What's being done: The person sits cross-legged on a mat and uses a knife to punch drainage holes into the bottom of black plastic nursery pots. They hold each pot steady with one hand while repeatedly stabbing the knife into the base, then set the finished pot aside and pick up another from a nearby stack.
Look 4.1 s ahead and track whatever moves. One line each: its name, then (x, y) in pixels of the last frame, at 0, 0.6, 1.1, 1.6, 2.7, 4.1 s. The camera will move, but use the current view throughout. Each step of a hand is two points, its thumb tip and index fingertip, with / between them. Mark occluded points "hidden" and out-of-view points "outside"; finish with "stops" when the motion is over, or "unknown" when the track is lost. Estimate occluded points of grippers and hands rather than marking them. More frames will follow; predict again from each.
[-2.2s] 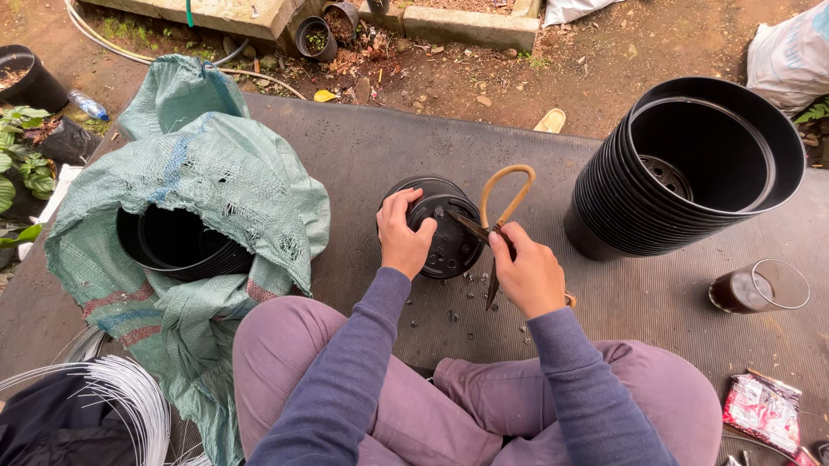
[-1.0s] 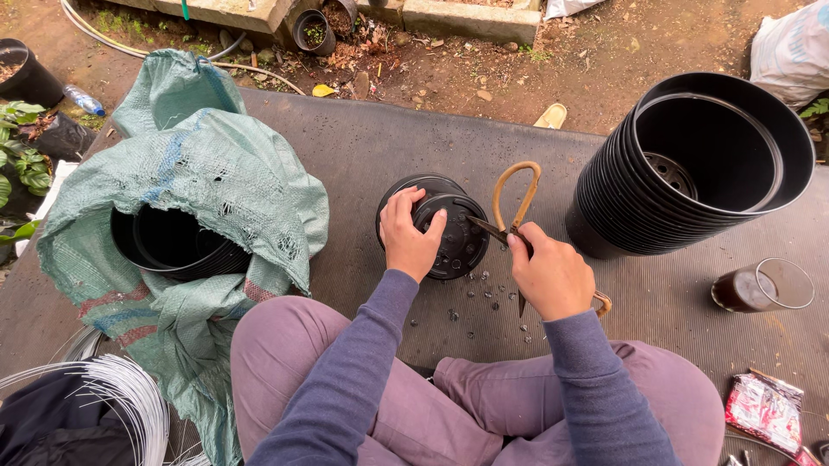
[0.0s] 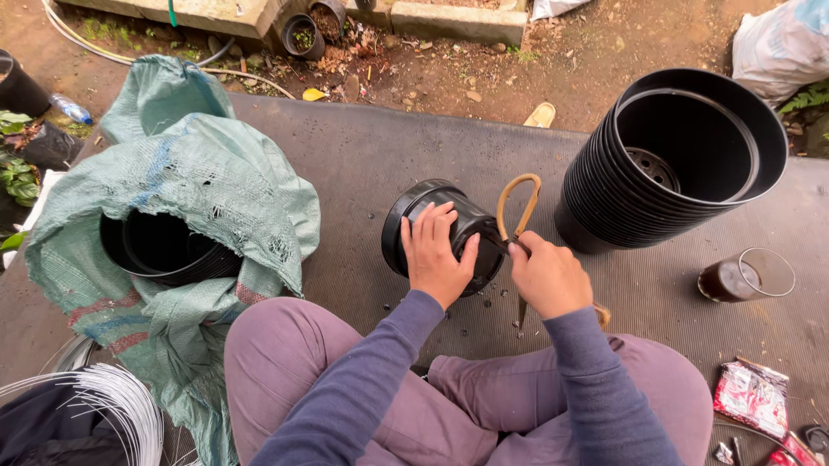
small black plastic nursery pot: (444, 238) (418, 236) (419, 243) (421, 243) (435, 249) (425, 247)
large scissors with tan loop handles: (513, 243) (473, 240) (493, 255) (490, 256) (501, 261) (498, 256)
left hand: (474, 237)/(453, 214) (430, 208)/(430, 201) (433, 210)/(439, 205) (438, 212)/(444, 207) (465, 229)/(475, 225) (434, 214)/(443, 209)
right hand: (515, 247)/(521, 248) (470, 238)/(470, 238) (491, 253)/(497, 251) (490, 254)/(501, 259) (506, 264)/(517, 265) (499, 259)/(507, 258)

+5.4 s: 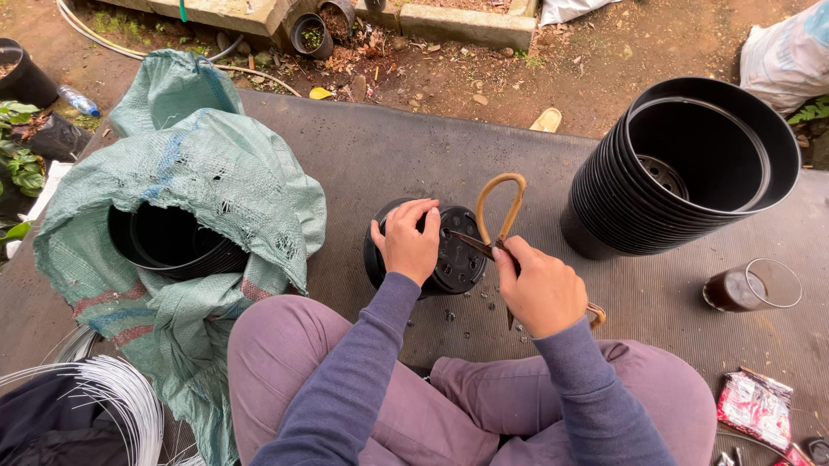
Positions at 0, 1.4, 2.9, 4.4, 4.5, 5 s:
small black plastic nursery pot: (426, 247) (428, 249) (436, 253) (435, 252) (435, 252) (446, 260)
large scissors with tan loop handles: (497, 250) (497, 258) (515, 252) (517, 249) (518, 249) (510, 256)
left hand: (435, 211)/(438, 206) (444, 219)/(439, 208) (467, 249)/(455, 218) (463, 247)/(452, 215) (464, 247)/(453, 216) (488, 262)/(481, 235)
right hand: (498, 251)/(508, 257) (496, 258)/(509, 267) (515, 255)/(529, 261) (519, 249)/(531, 255) (519, 248)/(530, 253) (508, 257)/(521, 260)

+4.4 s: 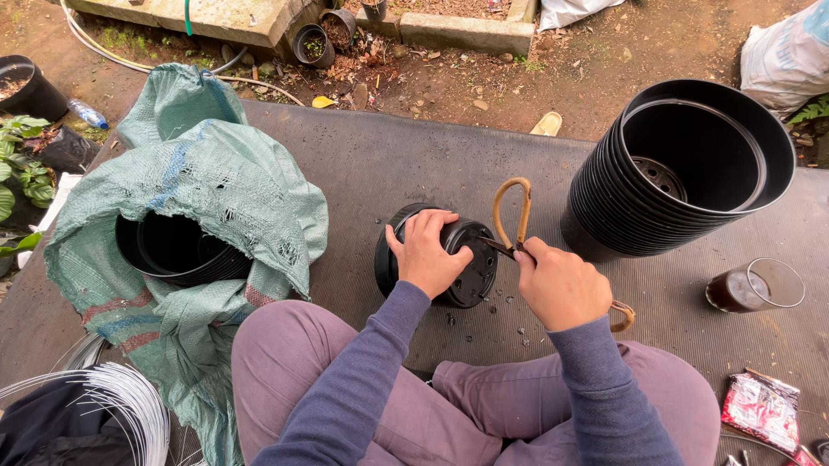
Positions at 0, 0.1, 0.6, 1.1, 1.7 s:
large scissors with tan loop handles: (518, 252) (519, 252) (511, 259) (504, 258) (492, 258)
left hand: (465, 251)/(453, 220) (465, 251)/(454, 220) (490, 265)/(482, 239) (469, 257)/(461, 229) (460, 248)/(451, 228)
right hand: (520, 252)/(532, 257) (520, 251)/(531, 256) (509, 260)/(522, 263) (501, 257)/(505, 259) (496, 253)/(488, 266)

